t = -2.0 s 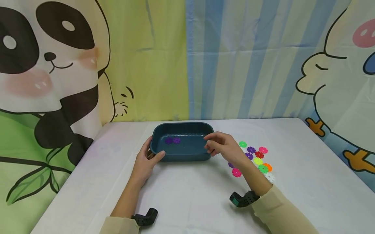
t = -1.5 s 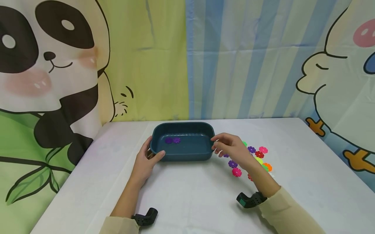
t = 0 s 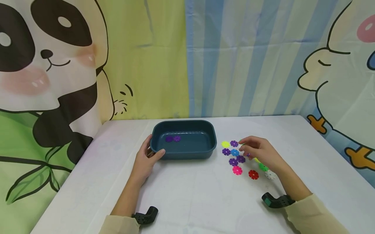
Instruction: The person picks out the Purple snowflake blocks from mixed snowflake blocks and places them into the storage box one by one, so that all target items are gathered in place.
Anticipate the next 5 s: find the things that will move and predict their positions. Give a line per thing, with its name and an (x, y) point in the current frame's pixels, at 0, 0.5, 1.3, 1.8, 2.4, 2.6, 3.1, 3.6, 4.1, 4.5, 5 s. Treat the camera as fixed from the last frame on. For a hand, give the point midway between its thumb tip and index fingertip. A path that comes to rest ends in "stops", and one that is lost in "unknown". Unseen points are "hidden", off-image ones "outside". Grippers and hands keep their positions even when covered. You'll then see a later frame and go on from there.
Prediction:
purple snowflake block: (241, 159) (240, 158) (241, 159) (240, 157) (241, 154) (241, 153) (240, 151) (239, 149) (238, 150) (238, 148) (237, 146)
right hand: (239, 146) (240, 158) (240, 161) (239, 161) (237, 156) (237, 154) (238, 152) (238, 151) (236, 151) (236, 149) (235, 146)

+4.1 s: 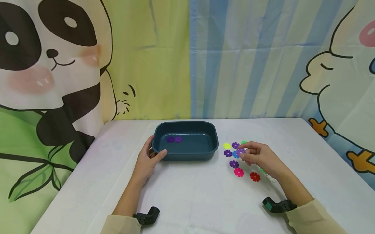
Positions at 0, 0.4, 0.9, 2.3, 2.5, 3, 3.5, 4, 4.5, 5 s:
purple snowflake block: (240, 151) (241, 150) (239, 147) (224, 138) (222, 137) (219, 136) (215, 134) (212, 132) (205, 130) (199, 129)
right hand: (238, 153) (238, 151) (237, 148) (222, 138) (220, 137) (217, 135) (212, 133) (210, 132) (203, 129) (196, 128)

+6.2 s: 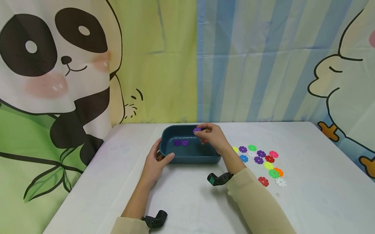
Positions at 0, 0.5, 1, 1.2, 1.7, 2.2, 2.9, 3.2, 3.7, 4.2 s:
purple snowflake block: (197, 131) (198, 133) (197, 136) (197, 137) (197, 140) (197, 141) (193, 141) stops
right hand: (195, 130) (195, 135) (195, 137) (194, 138) (195, 141) (194, 143) (191, 142) stops

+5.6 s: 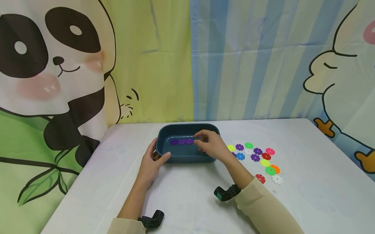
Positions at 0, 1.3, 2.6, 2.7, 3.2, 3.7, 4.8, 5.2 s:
right hand: (193, 140) (198, 141) (210, 142) (212, 142) (221, 144) (229, 147) (236, 163) (235, 167)

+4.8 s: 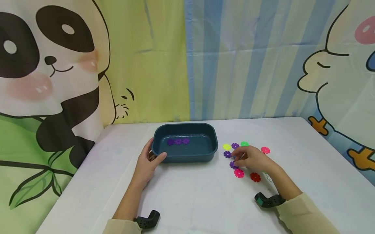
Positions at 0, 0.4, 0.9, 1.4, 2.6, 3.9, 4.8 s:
purple snowflake block: (234, 165) (234, 165) (234, 165) (234, 166) (231, 157) (235, 147) (235, 144)
right hand: (231, 162) (231, 166) (232, 167) (231, 167) (229, 159) (234, 147) (234, 144)

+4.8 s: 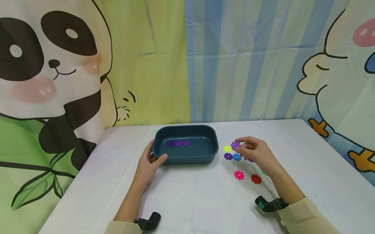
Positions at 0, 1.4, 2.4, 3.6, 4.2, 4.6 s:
purple snowflake block: (236, 146) (220, 135) (208, 132) (191, 133) stops
right hand: (234, 145) (219, 134) (207, 131) (189, 133) stops

